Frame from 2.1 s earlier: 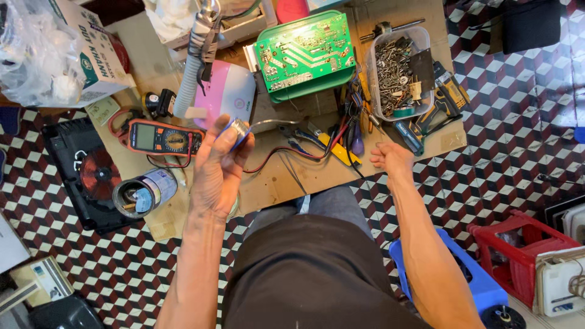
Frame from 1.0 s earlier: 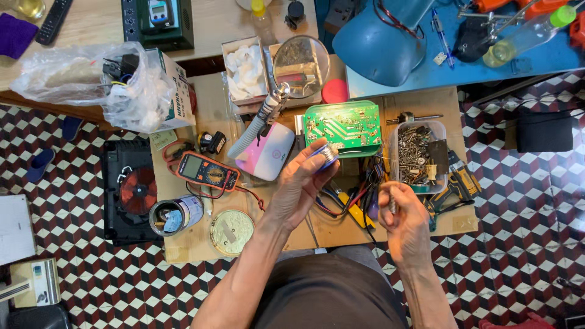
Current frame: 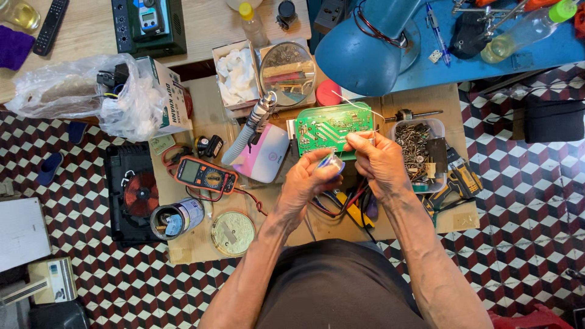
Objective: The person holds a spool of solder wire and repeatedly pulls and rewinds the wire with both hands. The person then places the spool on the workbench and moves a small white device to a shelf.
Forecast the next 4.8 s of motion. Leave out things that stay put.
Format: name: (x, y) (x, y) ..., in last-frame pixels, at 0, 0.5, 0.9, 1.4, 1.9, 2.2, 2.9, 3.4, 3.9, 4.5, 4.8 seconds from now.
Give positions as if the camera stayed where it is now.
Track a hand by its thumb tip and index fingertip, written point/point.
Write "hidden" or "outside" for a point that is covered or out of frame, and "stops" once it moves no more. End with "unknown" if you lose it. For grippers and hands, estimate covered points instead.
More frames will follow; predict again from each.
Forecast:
blue spool of solder wire: (330, 166) (332, 170) (330, 165) (318, 164) (312, 173) (310, 175) (319, 181) (320, 174) (322, 173) stops
left hand: (332, 169)/(330, 153) (340, 184)/(332, 154) (341, 177)/(330, 149) (303, 153)/(326, 157) (301, 151)/(320, 164) (298, 150)/(314, 166) (308, 160)/(318, 169) (307, 145)/(326, 177) (317, 147)/(329, 174) (326, 144)/(331, 164) (327, 145)/(327, 162)
right hand: (355, 136)/(354, 141) (358, 132)/(355, 138) (360, 132)/(357, 136) (363, 172)/(353, 158) (333, 172)/(323, 158) (334, 181)/(323, 164) (343, 187)/(334, 171) (340, 173)/(332, 165) (337, 168)/(332, 164) (335, 169)/(346, 170) (335, 163)/(341, 167)

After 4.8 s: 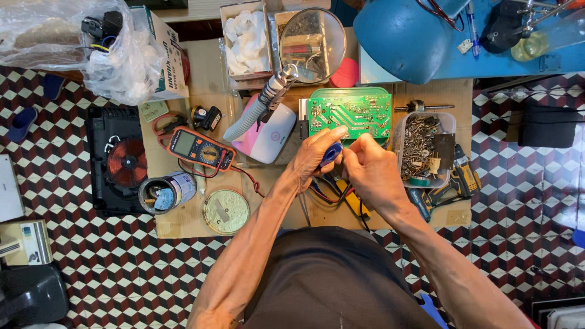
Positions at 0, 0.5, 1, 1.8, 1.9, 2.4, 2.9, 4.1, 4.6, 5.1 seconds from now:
blue spool of solder wire: (331, 154) (332, 152) (330, 148) (345, 145) (335, 144) (331, 145) (330, 147) (334, 147) (333, 152) (328, 146)
left hand: (341, 129)/(337, 147) (342, 130)/(333, 147) (328, 114)/(336, 142) (340, 118)/(342, 141) (321, 116)/(333, 139) (321, 112)/(338, 140) (316, 111)/(339, 138) (314, 113)/(341, 139) (338, 124)/(339, 139) (339, 121)/(337, 134)
right hand: (346, 149)/(351, 154) (342, 146)/(343, 155) (350, 145)/(342, 139) (353, 146)/(356, 143) (356, 146)/(349, 144) (352, 149)/(343, 136) (348, 151)/(343, 145) (353, 150)/(349, 148) (349, 150)/(352, 153) (347, 144)/(348, 144)

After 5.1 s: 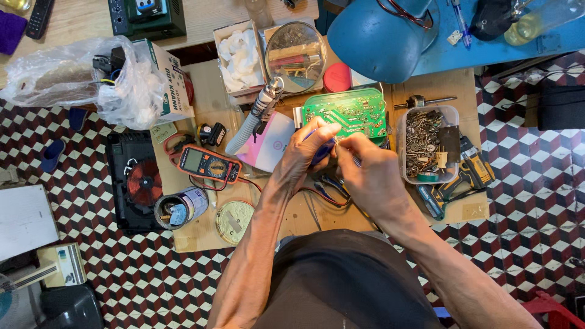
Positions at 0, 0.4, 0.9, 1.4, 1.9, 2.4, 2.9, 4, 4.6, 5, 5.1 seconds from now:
blue spool of solder wire: (323, 152) (330, 153) (338, 160) (345, 162) (345, 162) (342, 164) (345, 163) (338, 165) (339, 169) (337, 165) (335, 166)
small tool with ribbed metal handle: (355, 159) (361, 172) (379, 185) (380, 189) (382, 194) (379, 193) hidden hidden hidden (369, 190) (369, 190)
left hand: (331, 127)/(331, 139) (339, 132)/(337, 145) (324, 136)/(347, 149) (345, 135)/(345, 148) (348, 139)/(349, 151) (346, 140)/(345, 151) (346, 139)/(345, 154) (340, 143)/(341, 156) (343, 144)/(344, 160) (345, 145)/(340, 159) (344, 147)/(337, 159)
right hand: (341, 148)/(342, 149) (350, 155)/(344, 157) (355, 170)/(354, 163) (362, 165)/(358, 159) (367, 167)/(357, 169) (365, 165)/(355, 168) (362, 168)/(358, 163) (351, 166)/(351, 160) (358, 172)/(348, 174) (350, 167)/(349, 162) (355, 169)/(347, 169)

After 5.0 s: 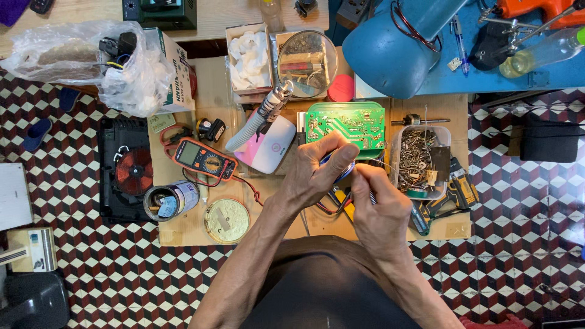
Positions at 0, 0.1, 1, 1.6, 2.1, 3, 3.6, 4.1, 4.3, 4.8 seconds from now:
blue spool of solder wire: (342, 169) (339, 170) (334, 168) (335, 164) (332, 170) (339, 179) (332, 189) (325, 184) stops
small tool with ribbed metal handle: (371, 196) (371, 196) (365, 194) (359, 197) (354, 199) (379, 173) (398, 189) hidden hidden hidden
left hand: (352, 150)/(344, 163) (352, 151)/(341, 164) (341, 150)/(334, 166) (336, 138)/(331, 163) (326, 141)/(338, 163) (336, 144)/(347, 181) (341, 155)/(342, 199) (337, 149)/(336, 191) (335, 149)/(339, 190) (336, 149)/(340, 193)
right hand: (354, 172)/(353, 167) (358, 175)/(349, 174) (345, 173)/(343, 172) (346, 172)/(349, 161) (338, 183)/(330, 179) (375, 141)/(365, 130) (387, 168)/(382, 166) (365, 177)/(358, 177) stops

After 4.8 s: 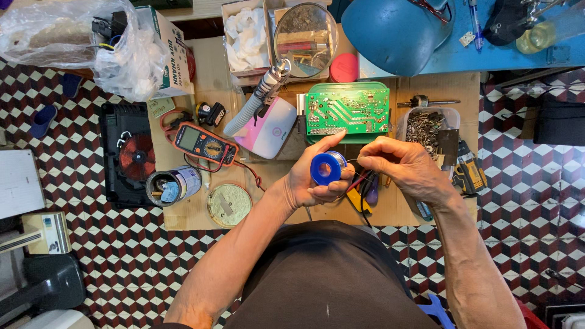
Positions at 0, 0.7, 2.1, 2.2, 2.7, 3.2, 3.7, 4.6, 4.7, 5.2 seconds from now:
blue spool of solder wire: (327, 168) (328, 171) (315, 173) (314, 171) (315, 169) (316, 169) (314, 169) (313, 170) (314, 170) (312, 157)
left hand: (337, 130)/(341, 176) (339, 133)/(337, 178) (324, 132)/(334, 180) (318, 127)/(327, 178) (320, 127)/(329, 176) (323, 125)/(323, 177) (320, 126)/(320, 177) (319, 127)/(326, 180) (320, 126)/(324, 178) (318, 118)/(321, 161)
right hand: (366, 163)/(359, 161) (364, 165)/(358, 164) (342, 176)/(341, 166) (337, 178)/(338, 169) (338, 173)/(336, 164) (339, 172)/(336, 161) (338, 173)/(336, 163) (336, 172)/(333, 160) (335, 173)/(332, 161) (332, 149)/(327, 147)

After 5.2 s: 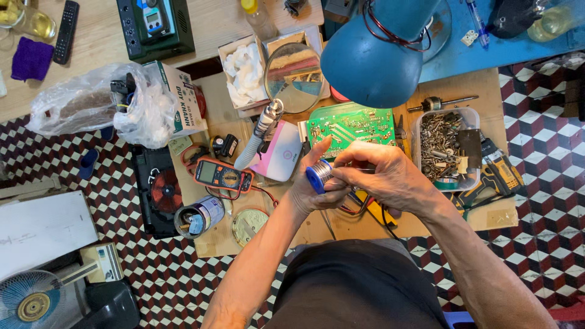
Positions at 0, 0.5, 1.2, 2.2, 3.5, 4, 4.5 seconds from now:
blue spool of solder wire: (320, 176) (321, 163) (331, 157) (329, 161) (335, 171) stops
left hand: (323, 136)/(329, 181) (323, 127)/(353, 161) (328, 125)/(342, 157) (349, 167)/(329, 142) (356, 175)/(337, 150) stops
right hand: (335, 172)/(332, 169) (339, 160)/(338, 152) (379, 125)/(377, 128) (438, 169)/(444, 156) (364, 164)/(360, 157) (360, 164)/(358, 156) (351, 165)/(350, 152)

